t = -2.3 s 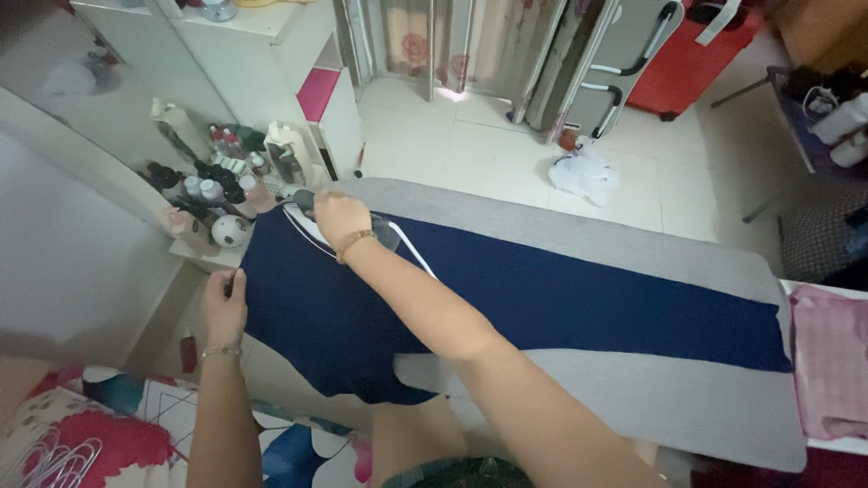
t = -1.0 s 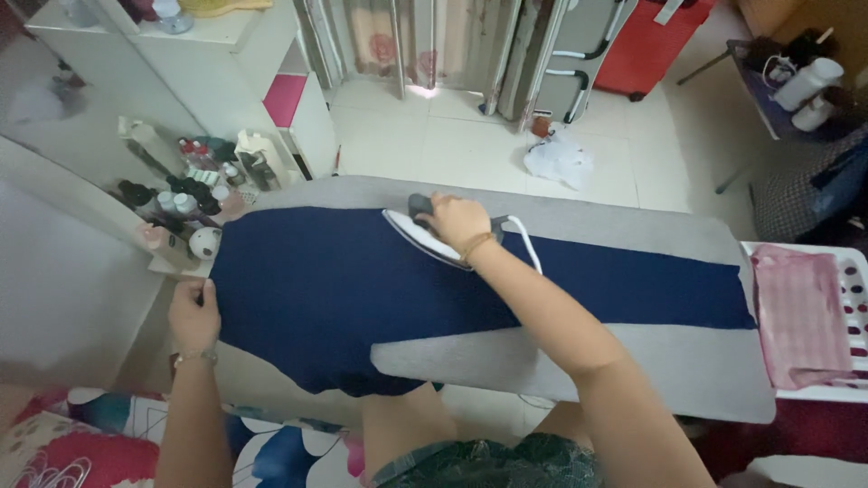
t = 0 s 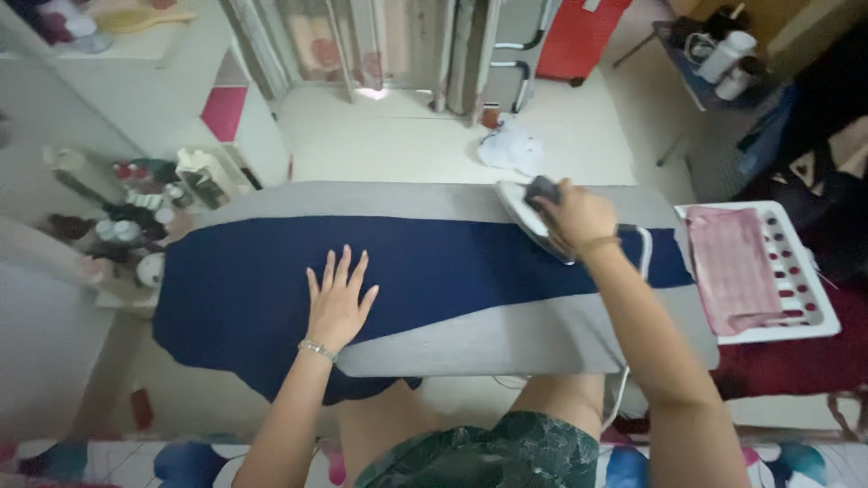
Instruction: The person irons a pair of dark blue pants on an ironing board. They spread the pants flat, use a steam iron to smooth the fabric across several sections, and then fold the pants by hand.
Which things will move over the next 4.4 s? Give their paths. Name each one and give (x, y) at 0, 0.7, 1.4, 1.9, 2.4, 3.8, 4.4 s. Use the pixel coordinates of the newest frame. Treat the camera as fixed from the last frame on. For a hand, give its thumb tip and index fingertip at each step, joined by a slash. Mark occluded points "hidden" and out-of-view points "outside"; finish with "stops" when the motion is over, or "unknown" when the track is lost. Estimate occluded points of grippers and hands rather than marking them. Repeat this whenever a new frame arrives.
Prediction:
steam iron: (545, 217) (780, 254) (768, 255) (756, 261) (784, 265) stops
dark blue pants: (393, 278) (393, 278) (393, 278) (393, 278) (371, 274) (417, 277) (475, 296)
left hand: (375, 286)/(366, 255) (377, 285)/(368, 254) (379, 287)/(369, 254) (375, 291)/(369, 263) (197, 291)/(169, 295) (298, 310)/(269, 294) (551, 436)/(568, 404)
right hand: (536, 201)/(565, 196) (777, 233)/(811, 250) (749, 231)/(783, 240) (734, 238)/(767, 252) (628, 302)/(643, 293) (500, 341)/(494, 340) (533, 332)/(524, 335)

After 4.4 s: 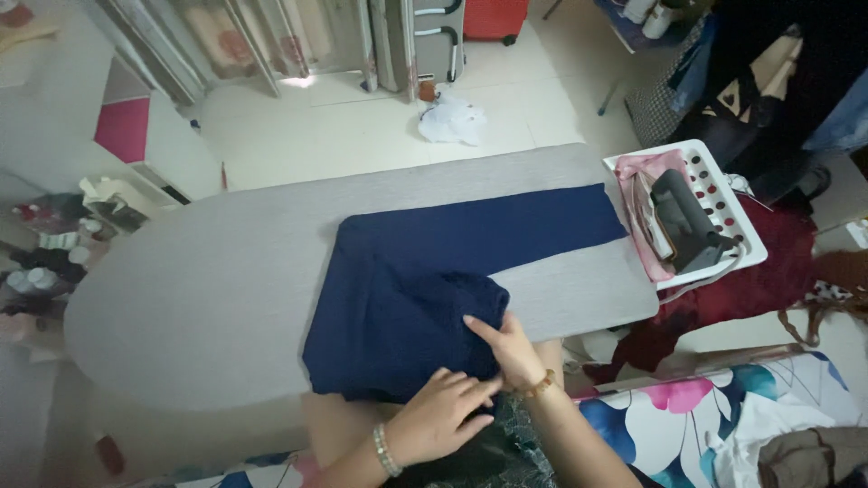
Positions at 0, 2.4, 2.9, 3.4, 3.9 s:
dark blue pants: (414, 285) (564, 325) (475, 263) (446, 268) (442, 258)
left hand: (492, 416)/(508, 380) (184, 404)/(182, 401) (164, 297)/(140, 287) (144, 267)/(124, 292) (126, 301)/(102, 314)
right hand: (466, 315)/(460, 319) (834, 268)/(842, 250) (659, 125)/(676, 125) (546, 168)/(554, 152) (459, 310)/(447, 307)

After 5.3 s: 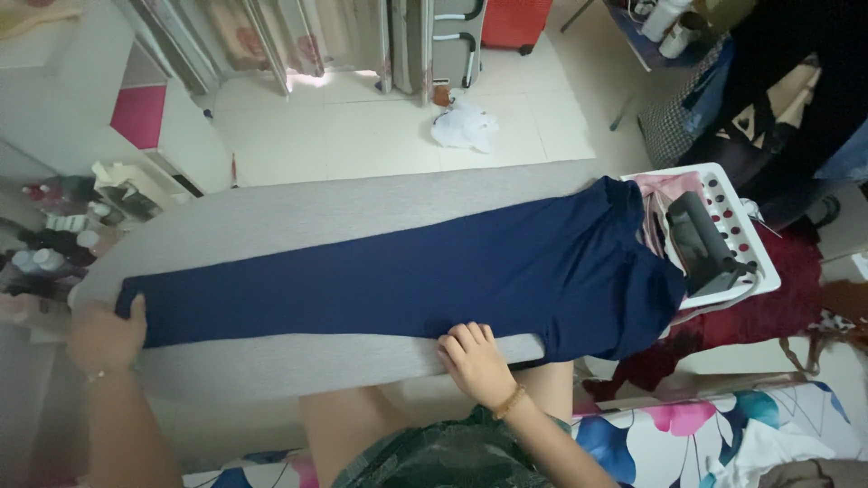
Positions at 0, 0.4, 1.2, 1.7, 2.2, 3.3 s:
left hand: (137, 302)/(128, 334) (122, 322)/(100, 329) (154, 287)/(108, 286) (130, 286)/(121, 289) (135, 283)/(117, 302) (206, 286)/(194, 276)
right hand: (441, 348)/(444, 345) (440, 349)/(443, 345) (445, 355)/(442, 334) (339, 351)/(317, 329) (189, 349)/(180, 345) (340, 395)/(325, 349)

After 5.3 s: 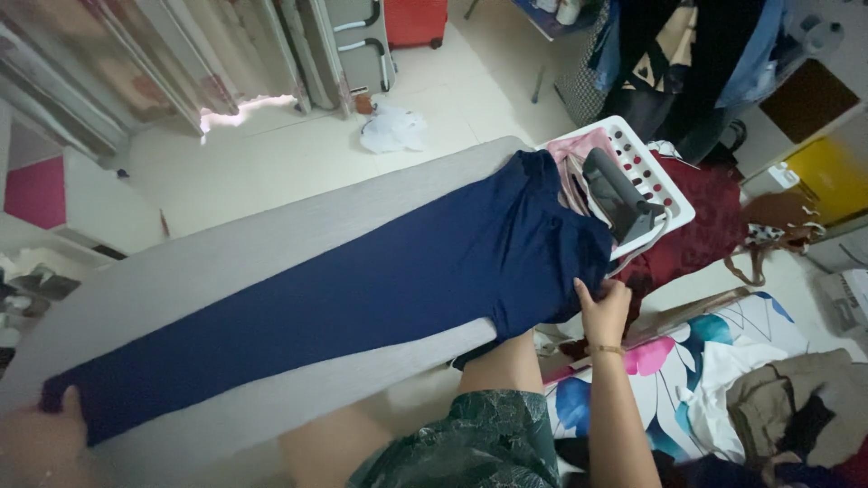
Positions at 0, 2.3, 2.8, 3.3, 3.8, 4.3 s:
dark blue pants: (400, 271) (381, 296) (408, 296) (374, 272) (370, 279) (362, 279)
left hand: (67, 384)/(12, 414) (13, 377)/outside unknown
right hand: (578, 280)/(602, 283) (554, 204)/(570, 192) (637, 168)/(639, 159) (579, 127)/(590, 122) (520, 163)/(537, 147) (437, 328)/(443, 300)

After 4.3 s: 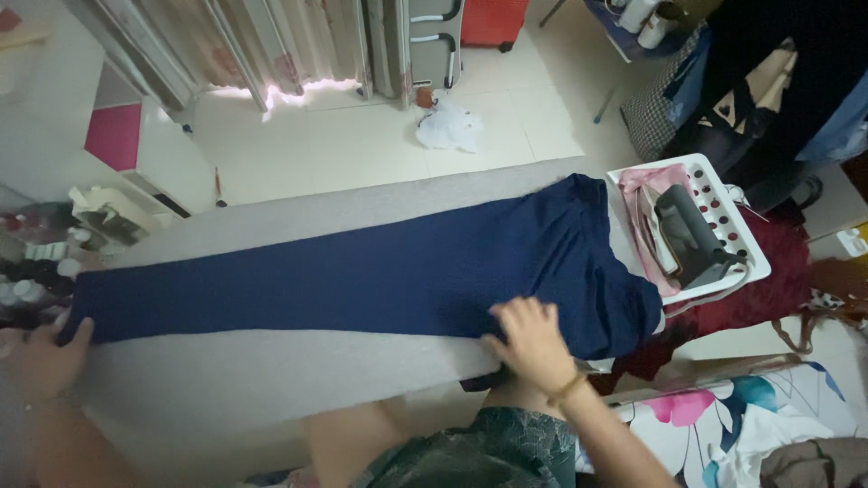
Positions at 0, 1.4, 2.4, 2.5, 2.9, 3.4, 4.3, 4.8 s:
dark blue pants: (414, 275) (421, 294) (406, 294) (404, 294) (399, 294) (417, 281) stops
left hand: (93, 313)/(50, 323) (149, 309)/(143, 291) (96, 343)/(93, 358) (92, 346)/(66, 361) (74, 350)/(49, 360) (184, 311)/(181, 290) (151, 286)/(115, 259) (324, 278)/(324, 253)
right hand: (484, 339)/(494, 312) (327, 331)/(314, 322) (270, 334)/(260, 335) (261, 333)/(251, 329) (262, 333)/(250, 336) (266, 298)/(260, 271) (374, 288)/(367, 245) (597, 269)/(629, 251)

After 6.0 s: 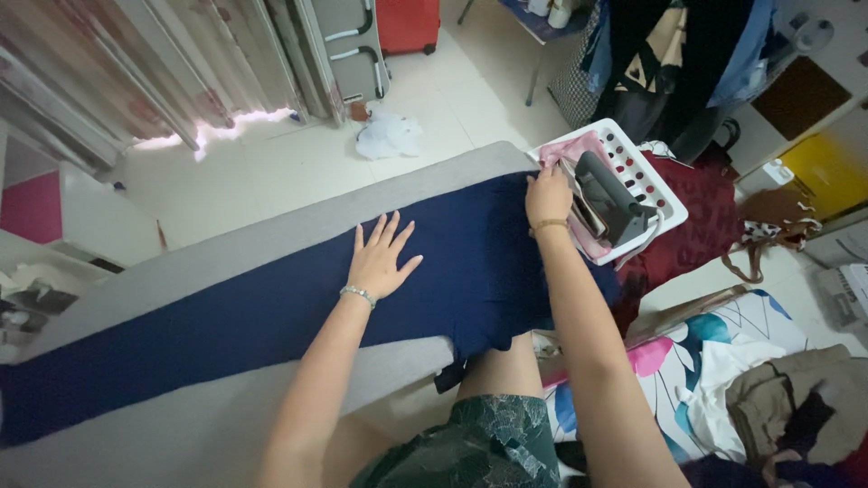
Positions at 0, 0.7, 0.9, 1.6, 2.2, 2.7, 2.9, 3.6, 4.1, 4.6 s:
steam iron: (604, 198) (604, 198) (604, 198) (603, 195) (530, 210) (486, 268) (481, 273) (485, 227) (503, 229) (601, 156)
left hand: (422, 255)/(413, 224) (423, 256)/(412, 224) (424, 255)/(409, 221) (422, 257)/(412, 225) (384, 237)/(380, 215) (372, 231)/(373, 216) (373, 232)/(375, 216) (371, 233)/(361, 210) (370, 234)/(362, 213) (413, 244)/(414, 233)
right hand: (528, 178)/(545, 175) (507, 256)/(528, 231) (511, 250)/(542, 225) (591, 185)/(624, 163) (529, 211)/(557, 197) (479, 278)/(489, 246) (479, 288)/(484, 255) (469, 220)/(503, 209) (493, 216)/(522, 213) (618, 144)/(632, 155)

